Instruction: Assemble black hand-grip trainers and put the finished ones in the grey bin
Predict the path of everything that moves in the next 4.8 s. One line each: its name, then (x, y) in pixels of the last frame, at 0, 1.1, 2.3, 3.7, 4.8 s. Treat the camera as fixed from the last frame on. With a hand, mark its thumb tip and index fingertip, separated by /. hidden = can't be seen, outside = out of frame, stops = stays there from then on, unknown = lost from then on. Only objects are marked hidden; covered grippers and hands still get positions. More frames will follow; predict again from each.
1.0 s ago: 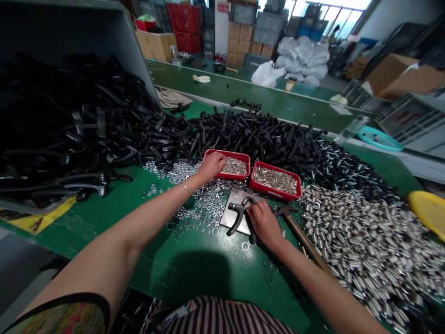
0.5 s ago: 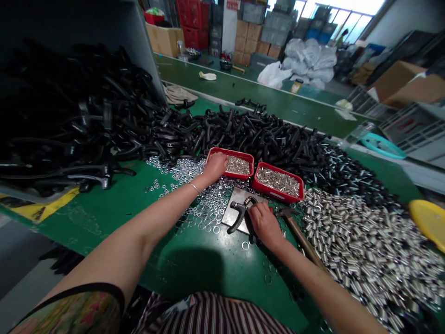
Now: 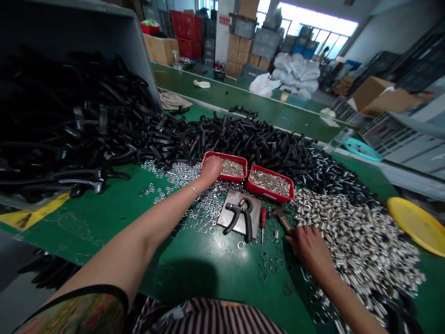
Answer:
wooden-handled hammer: (298, 241) (268, 224) (277, 209) (319, 235) (334, 250)
black hand-grip trainer: (239, 216) (240, 217) (242, 215) (127, 219) (126, 218)
silver metal spring: hidden hidden hidden (276, 235) (272, 202)
left hand: (220, 165)/(221, 166) (242, 186)/(243, 187) (242, 214)/(239, 207) (130, 215)/(132, 207) (245, 207)/(243, 204)
right hand: (288, 232)/(292, 234) (266, 221)/(266, 233) (274, 205)/(273, 217) (310, 231)/(314, 230) (280, 209)/(279, 211)

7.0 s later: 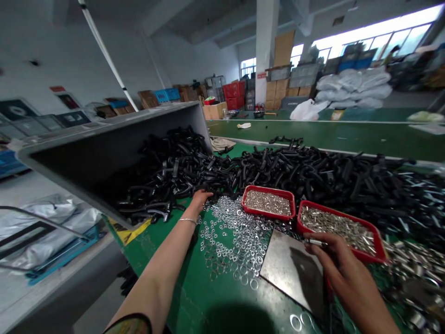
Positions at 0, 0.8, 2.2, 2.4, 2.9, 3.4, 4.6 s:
black grip handle with spring mount: hidden (282, 258) (291, 256) (298, 255) (299, 263) (296, 256) (293, 257)
silver metal spring: (316, 243) (324, 245) (290, 227) (293, 229) (293, 236) (292, 230) (291, 226)
left hand: (214, 192)/(212, 191) (296, 281)/(290, 247) (304, 236)/(302, 240) (308, 237)/(309, 243) (306, 241)/(307, 244) (305, 234)/(306, 241) (304, 234)/(305, 241)
right hand: (312, 247)/(310, 237) (323, 253)/(324, 246) (302, 326)/(301, 330) (334, 277)/(330, 273) (315, 261)/(313, 258) (342, 271)/(334, 253) (334, 276)/(330, 264)

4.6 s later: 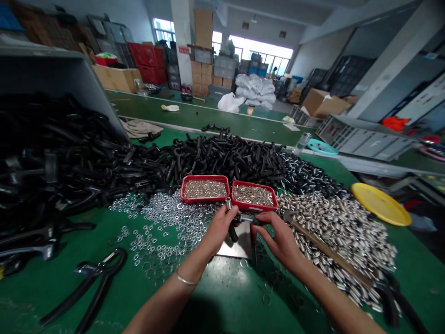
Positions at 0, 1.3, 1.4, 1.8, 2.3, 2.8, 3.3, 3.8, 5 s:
wooden-handled hammer: (321, 246) (321, 246) (321, 246) (321, 246) (321, 246) (321, 246) (321, 246) (318, 243) (286, 245)
black grip handle with spring mount: (232, 227) (237, 224) (238, 225) (242, 233) (243, 237) (243, 243) (231, 236) (223, 232) (228, 238)
silver metal spring: (229, 204) (235, 206) (236, 209) (239, 215) (234, 219) (240, 226) stops
left hand: (238, 207)/(239, 212) (239, 211)/(237, 216) (240, 212)/(239, 216) (241, 219)/(240, 221) (239, 222)/(238, 227) (247, 231)/(245, 233) (244, 231)/(240, 232) (244, 195)/(244, 197) (237, 222)/(234, 225)
right hand: (257, 228)/(254, 222) (240, 229)/(243, 233) (244, 227)/(242, 240) (246, 230)/(242, 252) (245, 241)/(244, 246) (253, 246)/(246, 252) (253, 252)/(251, 251) (315, 239)/(311, 237) (279, 245)/(280, 245)

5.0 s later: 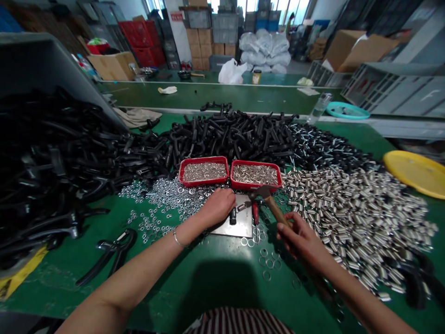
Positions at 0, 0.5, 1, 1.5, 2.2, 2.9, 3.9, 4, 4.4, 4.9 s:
wooden-handled hammer: (285, 225) (272, 232) (267, 226) stops
black grip handle with spring mount: (228, 218) (227, 217) (248, 225) (247, 243) (248, 238) (248, 241) (241, 244) (239, 250) (232, 229) (229, 226)
black hooked grip handle: hidden hidden hidden hidden (184, 195) (227, 228) (227, 229) (225, 235) (222, 217) (222, 213)
silver metal spring: (241, 207) (247, 209) (253, 211) (259, 213) (256, 209) (245, 213) (249, 217) (247, 222) (239, 210) (240, 210)
left hand: (236, 203)/(233, 205) (235, 226)/(235, 196) (253, 239)/(243, 207) (169, 165)/(158, 164) (186, 196)/(187, 184) (234, 205)/(244, 218) (239, 225)/(239, 219) (240, 232)/(239, 226) (235, 208)/(227, 208) (242, 171)/(241, 173)
right hand: (278, 225)/(282, 225) (269, 228)/(259, 207) (252, 215)/(243, 218) (251, 218)/(248, 224) (252, 214)/(255, 222) (247, 212)/(250, 218) (239, 218)/(235, 221) (237, 224)/(234, 227) (246, 187)/(247, 188) (250, 171)/(250, 172)

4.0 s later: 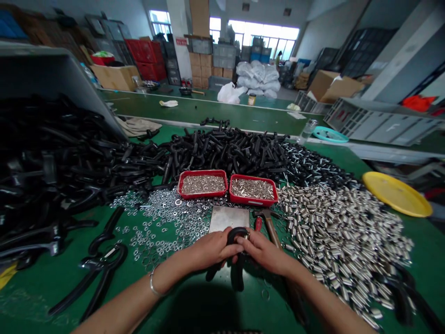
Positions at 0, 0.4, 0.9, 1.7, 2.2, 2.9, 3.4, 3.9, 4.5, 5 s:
wooden-handled hammer: (278, 247) (278, 247) (278, 247) (278, 247) (278, 247) (289, 251) (291, 245) (303, 239) stops
black grip handle with spring mount: (238, 267) (230, 244) (227, 241) (228, 240) (228, 239) (234, 237) (234, 237) (223, 229) (223, 235) (223, 235)
black hooked grip handle: (224, 250) (220, 231) (220, 227) (227, 226) (227, 225) (229, 222) (229, 225) (239, 236) stops
silver metal spring: (246, 237) (237, 224) (238, 224) (239, 224) hidden hidden hidden (230, 216) stops
red-handled screwdriver: (257, 225) (257, 225) (257, 225) (257, 225) (257, 225) (257, 225) (257, 225) (259, 230) (252, 216) hidden
left hand: (242, 248)/(239, 241) (235, 223)/(227, 222) (241, 185)/(240, 187) (231, 223)/(233, 223) (233, 223)/(230, 226) (239, 244)/(237, 229) (234, 240)/(238, 222) (226, 232)/(226, 219) (215, 212)/(217, 206) (193, 182)/(195, 183)
right hand: (239, 238)/(235, 242) (246, 201)/(246, 202) (248, 185)/(248, 186) (248, 217)/(248, 220) (244, 217)/(243, 219) (274, 234)/(276, 229) (280, 233)/(279, 227) (257, 224)/(264, 229) (260, 215)/(265, 215) (213, 185)/(214, 185)

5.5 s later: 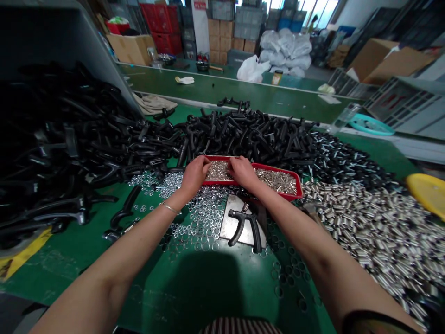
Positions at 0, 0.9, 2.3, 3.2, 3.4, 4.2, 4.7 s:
wooden-handled hammer: (318, 224) (318, 224) (318, 224) (320, 246) (298, 248) (296, 239) (298, 240)
left hand: (208, 164)/(209, 165) (249, 215)/(245, 215) (216, 167)/(219, 168) (218, 166)/(218, 167) (217, 167)/(217, 167) (248, 199)/(249, 201) (250, 201)/(251, 202)
right hand: (229, 171)/(228, 169) (242, 165)/(240, 166) (248, 219)/(248, 222) (314, 245)/(312, 244) (285, 243)/(280, 239) (287, 231)/(287, 246) (288, 232)/(283, 243)

